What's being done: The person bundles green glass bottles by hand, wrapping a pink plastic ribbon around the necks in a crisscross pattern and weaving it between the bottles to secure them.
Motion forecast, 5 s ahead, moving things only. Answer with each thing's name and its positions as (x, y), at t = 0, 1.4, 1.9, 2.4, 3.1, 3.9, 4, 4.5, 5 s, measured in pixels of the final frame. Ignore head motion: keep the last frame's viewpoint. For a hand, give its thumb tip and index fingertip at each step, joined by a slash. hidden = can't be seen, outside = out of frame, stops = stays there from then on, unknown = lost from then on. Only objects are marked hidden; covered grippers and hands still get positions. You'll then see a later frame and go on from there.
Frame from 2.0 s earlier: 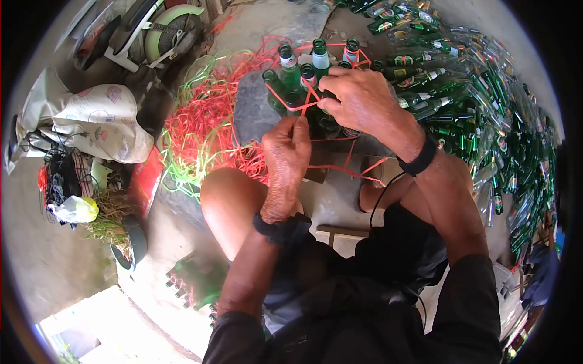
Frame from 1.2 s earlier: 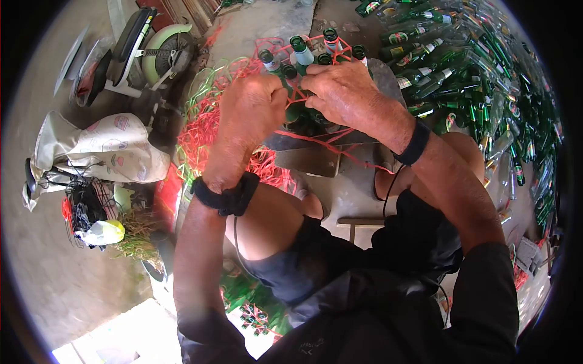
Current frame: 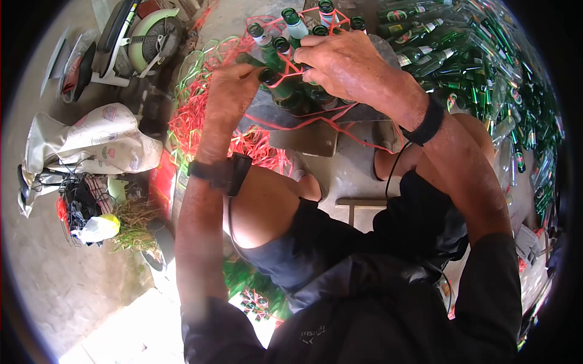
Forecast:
pink plastic ribbon: (287, 73) (304, 87) (301, 89) (298, 87) (332, 24) (332, 21) (327, 31) (299, 81) (302, 77)
left hand: (262, 73)/(264, 71) (293, 94)/(293, 92) (294, 96)/(297, 93) (295, 92)/(298, 91) (286, 90)/(287, 93) (288, 90)/(286, 94) (282, 95)/(283, 95) (297, 82)/(304, 85) (298, 84)/(305, 88)
right hand: (309, 75)/(309, 64) (336, 61)/(325, 48) (337, 58)/(322, 45) (296, 73)/(293, 75) (294, 88)/(289, 85) (282, 88)/(278, 79) (282, 82)/(281, 76) (315, 58)/(310, 55) (317, 34)/(325, 25)

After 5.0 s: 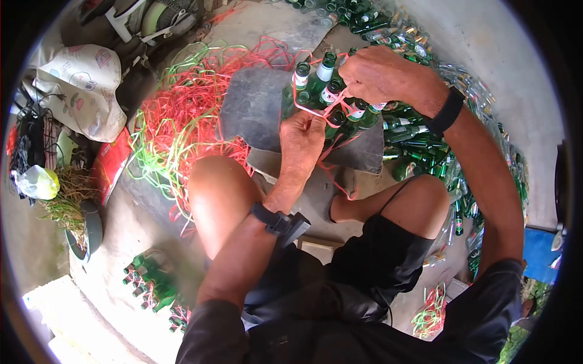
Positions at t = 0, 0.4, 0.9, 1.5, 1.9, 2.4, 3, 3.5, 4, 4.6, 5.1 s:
bundle of green glass bottles: (330, 96) (330, 96) (330, 96) (330, 96) (330, 96) (335, 97) (339, 97) (343, 98) (348, 96) (345, 95) (344, 93)
pink plastic ribbon: (328, 111) (328, 109) (327, 108) (324, 111) (322, 113) (320, 114) (319, 113) (323, 113) (320, 110) (309, 109) (312, 110)
left hand: (321, 115)/(324, 121) (319, 116)/(325, 120) (318, 114)/(329, 121) (316, 115)/(324, 121) (315, 116)/(319, 120) (308, 115)/(312, 121) (299, 114)/(296, 114) (298, 102)/(297, 103) (314, 82)/(312, 81) (293, 91)/(293, 88) (295, 89)/(296, 88)
right hand: (359, 84)/(368, 80) (343, 77)/(350, 74) (333, 73)/(341, 78) (342, 80)/(334, 85) (337, 108)/(343, 99) (330, 128)/(336, 110) (330, 128)/(338, 111) (329, 128)/(333, 110) (332, 128)/(336, 111) (333, 129)/(340, 113) (327, 128)/(339, 112)

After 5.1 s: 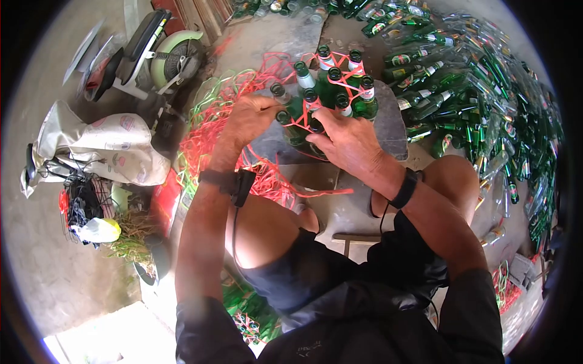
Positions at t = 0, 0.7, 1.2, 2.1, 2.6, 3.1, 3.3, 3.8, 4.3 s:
bundle of green glass bottles: (322, 96) (319, 106) (317, 109) (321, 106) (320, 107) stops
pink plastic ribbon: (302, 122) (334, 119) (333, 122) (348, 125) (351, 134) (352, 133) (352, 133) (350, 133) (345, 134)
left hand: (279, 110)/(282, 107) (330, 140)/(331, 139) (338, 137)/(340, 137) (358, 130)/(357, 125) (357, 145)/(357, 137) (363, 145)/(364, 138) (365, 141)/(368, 138) (359, 137)/(362, 139) (351, 132)/(356, 147)
right hand: (314, 138)/(319, 120) (364, 111)/(351, 97) (368, 113)/(353, 89) (372, 90)/(357, 77) (371, 92)/(356, 77) (370, 93)/(356, 76) (371, 92)/(357, 76) (374, 99)/(355, 86) (363, 127)/(359, 129)

